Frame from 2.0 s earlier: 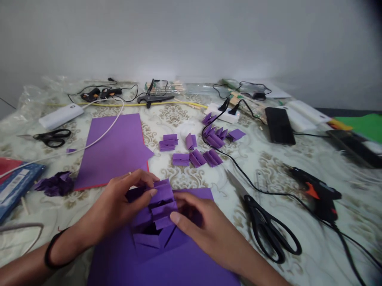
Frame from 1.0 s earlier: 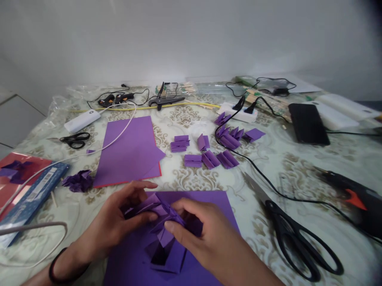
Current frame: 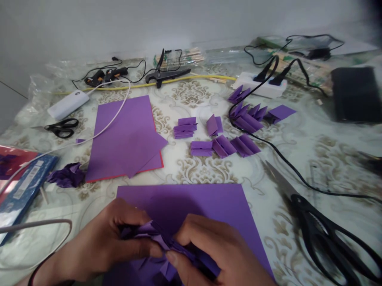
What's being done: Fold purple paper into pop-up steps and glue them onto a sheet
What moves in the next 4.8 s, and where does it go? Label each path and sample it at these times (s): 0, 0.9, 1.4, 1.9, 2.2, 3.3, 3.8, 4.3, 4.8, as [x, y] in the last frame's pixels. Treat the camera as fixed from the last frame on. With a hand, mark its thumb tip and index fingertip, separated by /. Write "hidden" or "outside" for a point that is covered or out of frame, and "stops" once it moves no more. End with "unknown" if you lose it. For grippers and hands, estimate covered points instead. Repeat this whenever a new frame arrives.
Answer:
folded purple paper pop-up: [160, 253] [162, 262] [165, 257] [173, 250] [177, 255] [173, 217] stops
left hand: [164, 249]/[150, 262] [166, 245]/[133, 250] [164, 234]/[169, 233] [170, 240]/[164, 250] [171, 240]/[153, 257] [161, 214]/[175, 201] [164, 242]/[181, 205] [166, 261]/[181, 206] [167, 220]/[178, 189]
right hand: [174, 247]/[182, 262] [179, 225]/[178, 243] [273, 152]/[265, 183] [174, 236]/[182, 256] [171, 238]/[181, 261] [187, 199]/[174, 194] [186, 232]/[174, 216] [191, 231]/[173, 215] [191, 232]/[172, 215]

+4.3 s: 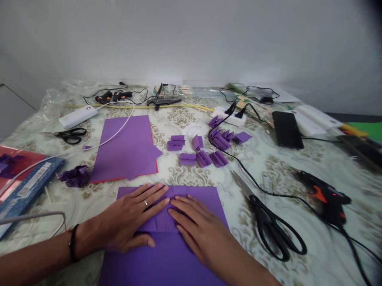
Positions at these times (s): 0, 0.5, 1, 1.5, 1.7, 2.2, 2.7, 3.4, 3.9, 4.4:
folded purple paper pop-up: [166, 211] [165, 210] [165, 211] [165, 210] [168, 210] [168, 207] [168, 209] [178, 193] [142, 213] [129, 233]
left hand: [159, 247]/[172, 201] [160, 214]/[171, 189] [163, 216]/[171, 191] [164, 218]/[171, 192] [160, 212]/[169, 189] [152, 199]/[158, 185] [155, 200]/[153, 183] [153, 188]/[152, 171] [125, 235]/[121, 216] [110, 275]/[120, 251]
right hand: [180, 222]/[166, 211] [179, 224]/[164, 211] [180, 225]/[164, 211] [180, 224]/[166, 211] [179, 225]/[167, 216] [183, 209]/[175, 189] [180, 209]/[175, 196] [196, 189]/[195, 187] [160, 189]/[161, 175] [142, 212]/[136, 206]

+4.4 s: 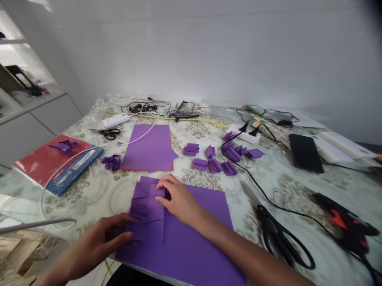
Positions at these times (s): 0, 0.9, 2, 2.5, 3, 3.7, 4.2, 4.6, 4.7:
folded purple paper pop-up: [147, 211] [154, 198] [188, 189] [187, 189] [187, 193] [188, 195] [192, 190] stops
left hand: [132, 233]/[138, 224] [136, 212]/[141, 202] [181, 190]/[175, 180] [180, 186]/[171, 166] [188, 200]/[181, 178] [186, 203]/[186, 204] [186, 198]/[181, 210] unknown
right hand: [158, 198]/[154, 192] [187, 206]/[182, 189] [200, 188]/[203, 186] [198, 189]/[200, 192] [187, 200]/[186, 187] [185, 202]/[181, 196] [188, 196]/[184, 192] [186, 201]/[183, 192] [186, 200]/[184, 191]

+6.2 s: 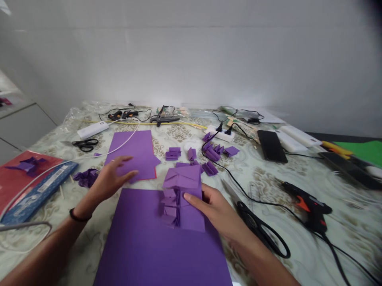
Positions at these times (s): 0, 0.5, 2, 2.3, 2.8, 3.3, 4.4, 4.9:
folded purple paper pop-up: [181, 197] [176, 202] [169, 198] [168, 198] [165, 201] [163, 208] [173, 218] [176, 208]
left hand: [141, 176]/[136, 161] [138, 177]/[134, 161] [164, 203]/[167, 194] [162, 202]/[163, 202] [165, 207]/[165, 215] [164, 216]/[168, 215] [168, 224]/[181, 216] [158, 225]/[153, 220]
right hand: [182, 193]/[177, 188] [182, 200]/[181, 174] [179, 194]/[175, 191] [178, 195]/[174, 189] [174, 199]/[172, 191] [171, 214]/[170, 183] [192, 190]/[194, 198] [204, 182]/[206, 192]

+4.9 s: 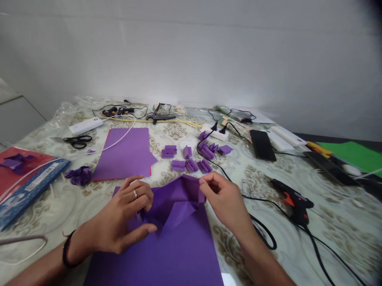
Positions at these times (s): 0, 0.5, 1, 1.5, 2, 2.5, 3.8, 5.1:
folded purple paper pop-up: [171, 205] [169, 207] [159, 205] [157, 194] [157, 194] [161, 200] [158, 210] [157, 216]
left hand: [154, 222]/[148, 217] [141, 214]/[150, 224] [136, 197]/[145, 203] [132, 185]/[137, 192] [130, 185]/[137, 191] [154, 222]/[154, 217] [140, 226]/[149, 191] [154, 233]/[160, 200]
right hand: [199, 179]/[201, 189] [192, 186]/[188, 183] [160, 225]/[161, 207] [177, 218]/[158, 198] [176, 208]/[160, 203] [170, 211]/[161, 213] [180, 230]/[173, 197] [160, 233]/[157, 203]

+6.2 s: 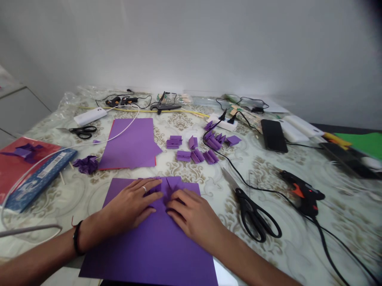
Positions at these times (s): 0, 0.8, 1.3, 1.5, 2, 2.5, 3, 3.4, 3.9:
folded purple paper pop-up: [164, 195] [161, 195] [163, 195] [163, 195] [156, 196] [155, 193] [159, 191] [161, 197] [164, 197]
left hand: [152, 206]/[160, 200] [150, 203]/[162, 193] [149, 206]/[157, 202] [147, 206]/[157, 204] [131, 200]/[137, 209] [130, 194]/[135, 207] [122, 185]/[134, 197] [152, 203]/[163, 182] [157, 210]/[164, 186]
right hand: [169, 210]/[166, 208] [170, 199]/[166, 197] [169, 199]/[166, 196] [169, 199]/[166, 196] [170, 198]/[165, 195] [163, 208]/[161, 195] [186, 190]/[185, 191] [173, 206]/[164, 194] [175, 209]/[167, 200]

